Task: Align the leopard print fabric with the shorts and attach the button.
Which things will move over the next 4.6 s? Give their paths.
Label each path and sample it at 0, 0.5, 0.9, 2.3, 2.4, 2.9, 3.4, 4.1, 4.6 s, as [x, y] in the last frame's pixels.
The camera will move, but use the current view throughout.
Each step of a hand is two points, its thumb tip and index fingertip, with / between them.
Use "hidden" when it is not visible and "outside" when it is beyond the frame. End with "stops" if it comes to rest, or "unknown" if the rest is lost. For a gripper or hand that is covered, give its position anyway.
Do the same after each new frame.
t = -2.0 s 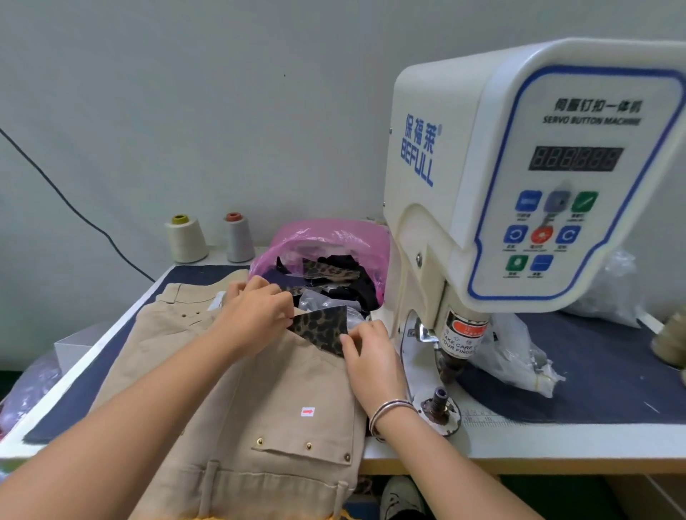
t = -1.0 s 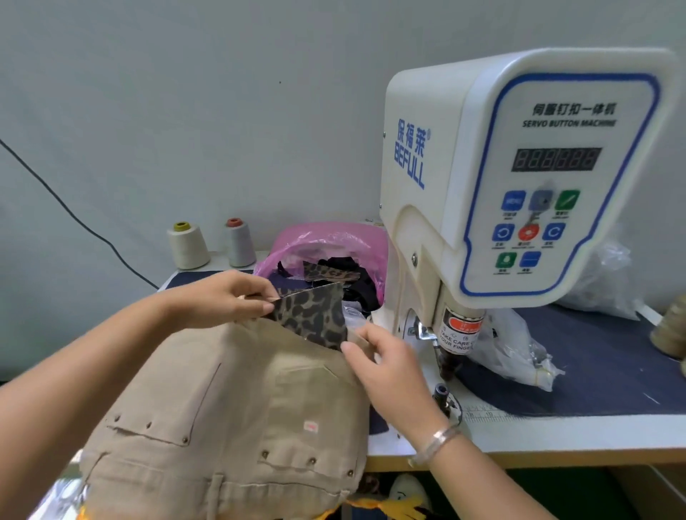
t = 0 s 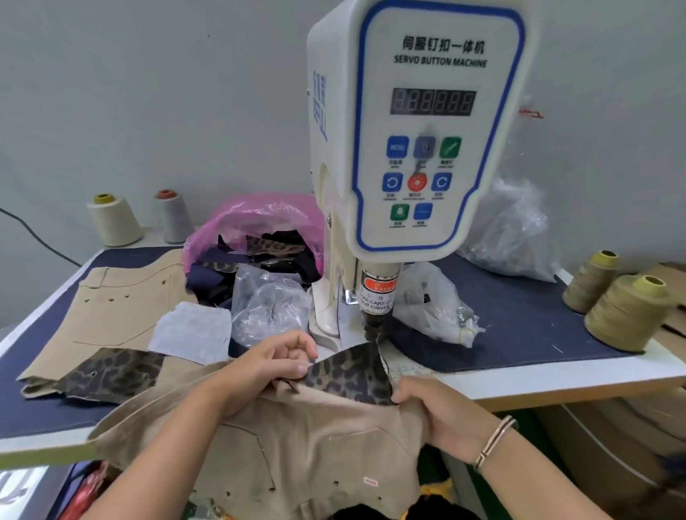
beige shorts with leopard patches and yellow trim: [295, 445] [303, 431] [303, 431] [303, 427] [304, 429] [306, 439] [298, 437] [296, 449] [291, 449]
left hand: [309, 371]/[315, 361] [300, 359]/[302, 356] [298, 353]/[301, 348] [293, 349]/[282, 341] [294, 349]/[283, 341] [315, 356]/[313, 352] [307, 362]/[311, 353] [319, 366]/[324, 370] [321, 379]/[321, 387]
right hand: [387, 396]/[405, 398] [384, 349]/[393, 365] [381, 348]/[380, 360] [377, 348]/[383, 367] [378, 349]/[387, 367] [424, 337]/[423, 349] [420, 303]/[425, 302] [427, 290]/[432, 304] [397, 343]/[398, 338]

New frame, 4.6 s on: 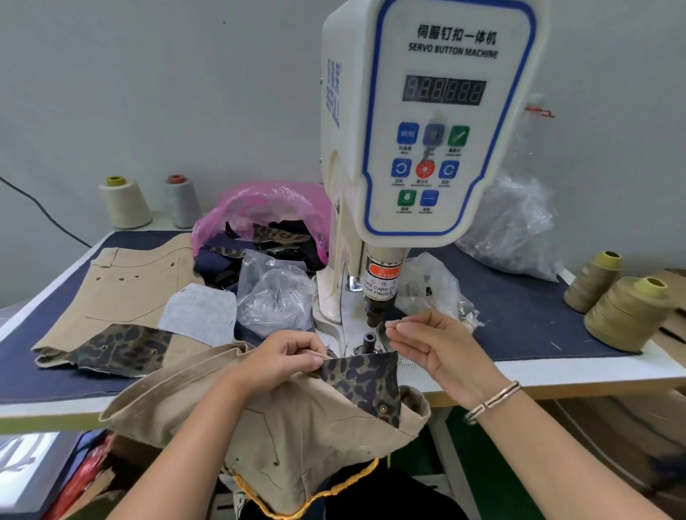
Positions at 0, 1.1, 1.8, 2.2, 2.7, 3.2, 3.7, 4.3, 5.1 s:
beige shorts with leopard patches and yellow trim: [292, 427] [292, 429] [276, 433] [280, 430] [284, 429] [280, 429] [283, 424] [287, 425] [288, 426]
small metal button cap: [388, 324] [372, 325] hidden hidden hidden hidden hidden hidden hidden
small metal button back: hidden hidden hidden hidden hidden hidden [288, 319] [371, 335] [370, 335]
left hand: [323, 362]/[323, 370] [324, 358]/[325, 364] [311, 357]/[318, 359] [310, 353]/[307, 356] [312, 355]/[311, 357] [316, 356]/[311, 352] [315, 355]/[316, 353] [321, 354]/[326, 359] [320, 353]/[326, 359]
right hand: [399, 330]/[400, 325] [376, 328]/[381, 314] [290, 294]/[283, 297] [281, 301]/[267, 302] [274, 295]/[270, 291] [274, 296]/[277, 299] [284, 320]/[285, 326] [369, 329]/[383, 337] [369, 330]/[375, 332]

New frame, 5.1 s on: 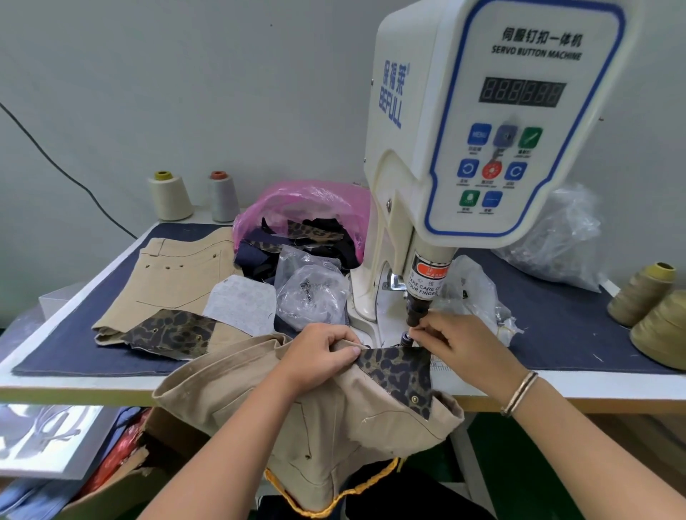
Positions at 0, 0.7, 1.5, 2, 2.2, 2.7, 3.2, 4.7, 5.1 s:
beige shorts with leopard patches and yellow trim: [324, 418] [324, 418] [323, 419] [345, 413] [364, 408] [374, 402] [376, 400] [448, 409] [457, 409]
left hand: [355, 350]/[361, 356] [359, 348]/[362, 355] [359, 348]/[362, 355] [379, 345]/[380, 355] [381, 332]/[387, 340] [389, 335]/[385, 345] [386, 332]/[381, 342] [339, 426]/[341, 407] [389, 434]/[388, 408]
right hand: [406, 329]/[412, 332] [407, 336]/[409, 334] [424, 336]/[413, 330] [423, 372]/[414, 381] [437, 358]/[424, 359] [452, 342]/[438, 333] [458, 344]/[442, 331] [525, 315]/[480, 300] [531, 296]/[510, 295]

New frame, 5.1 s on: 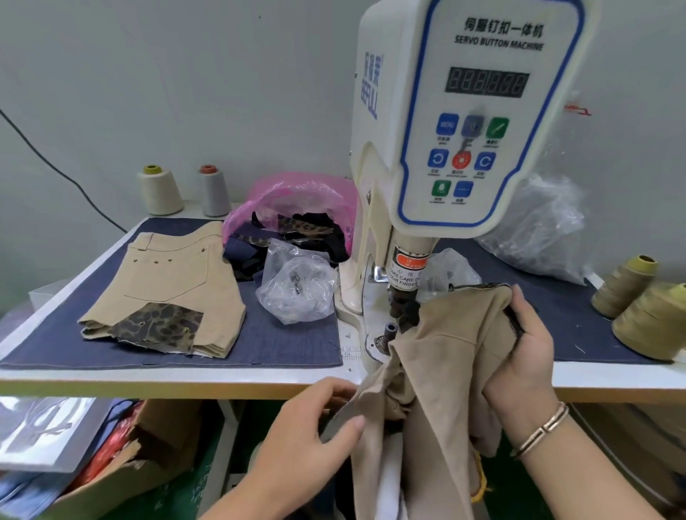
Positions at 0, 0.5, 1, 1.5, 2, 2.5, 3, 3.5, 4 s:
beige shorts with leopard patches and yellow trim: [434, 397] [352, 400] [333, 402] [327, 401] [331, 403] [324, 404] [324, 403] [310, 404] [307, 408]
small metal button cap: hidden hidden hidden hidden [461, 274] [396, 317] [395, 318] hidden hidden
left hand: [368, 421]/[369, 397] [293, 299]/[289, 314] [303, 313]/[305, 327] [306, 314]/[308, 328] [304, 312]/[303, 329] [299, 314]/[306, 329] [299, 313]/[300, 328] [299, 314]/[301, 330] [293, 316]/[293, 329]
right hand: [508, 287]/[487, 286] [451, 350]/[439, 340] [460, 282]/[450, 291] [430, 298]/[442, 284] [459, 269]/[461, 278] [396, 317]/[392, 324] [401, 321]/[384, 323] [357, 336]/[331, 337] [307, 279]/[300, 279]

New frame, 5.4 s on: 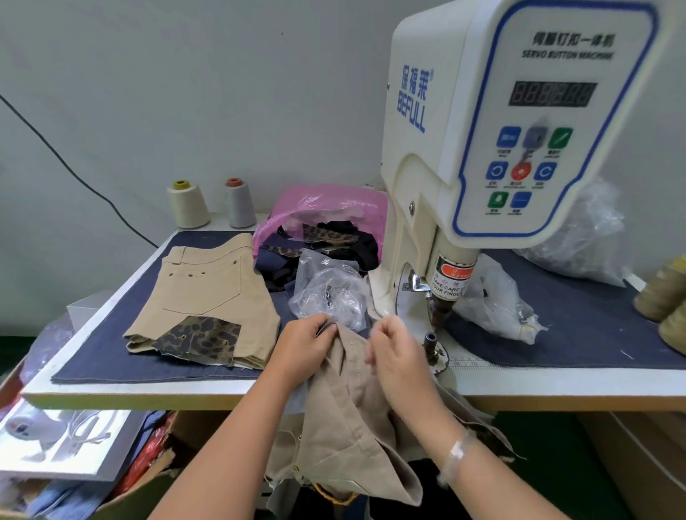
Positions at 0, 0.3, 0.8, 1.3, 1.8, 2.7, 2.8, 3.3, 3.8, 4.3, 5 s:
beige shorts with leopard patches and yellow trim: [348, 418] [358, 412] [361, 414] [361, 414] [340, 446] [385, 459] [389, 462] [396, 473] [422, 500] [433, 461] [422, 423]
left hand: [333, 325]/[329, 341] [333, 325]/[329, 340] [333, 324]/[335, 339] [333, 324]/[334, 340] [327, 322]/[314, 337] [392, 355]/[413, 335] [400, 359]/[423, 339] [417, 357]/[440, 324] [440, 386]/[445, 401] [415, 378]/[421, 379] [408, 335]/[419, 337]
right hand: [369, 330]/[369, 347] [453, 346]/[452, 358] [429, 334]/[425, 327] [450, 338]/[445, 332] [335, 411]/[346, 392] [414, 384]/[405, 364] [422, 368]/[414, 351] [419, 402]/[413, 364] [436, 411]/[418, 405] [436, 379]/[434, 377] [443, 330]/[445, 317]

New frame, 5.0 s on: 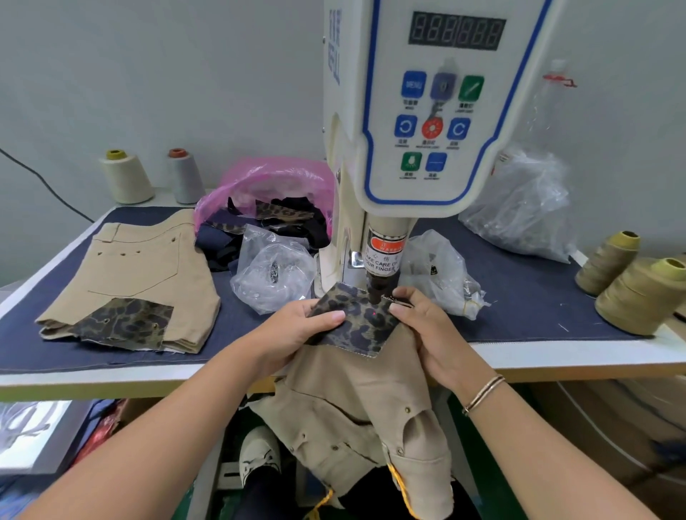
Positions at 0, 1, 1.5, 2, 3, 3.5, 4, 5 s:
beige shorts with leopard patches and yellow trim: [359, 402] [359, 418] [347, 450] [314, 441] [150, 364] [139, 363] [129, 358] [125, 356]
left hand: [347, 314]/[359, 315] [356, 334]/[364, 335] [340, 365]/[349, 360] [249, 338]/[271, 354] [133, 237]/[157, 227] [69, 240]/[78, 228] [219, 320]/[229, 309] [218, 319]/[227, 314]
right hand: [386, 308]/[388, 295] [394, 326]/[401, 316] [378, 356]/[378, 340] [343, 367]/[337, 362] [226, 214]/[206, 218] [225, 314]/[214, 289] [288, 258]/[285, 268] [267, 284]/[269, 292]

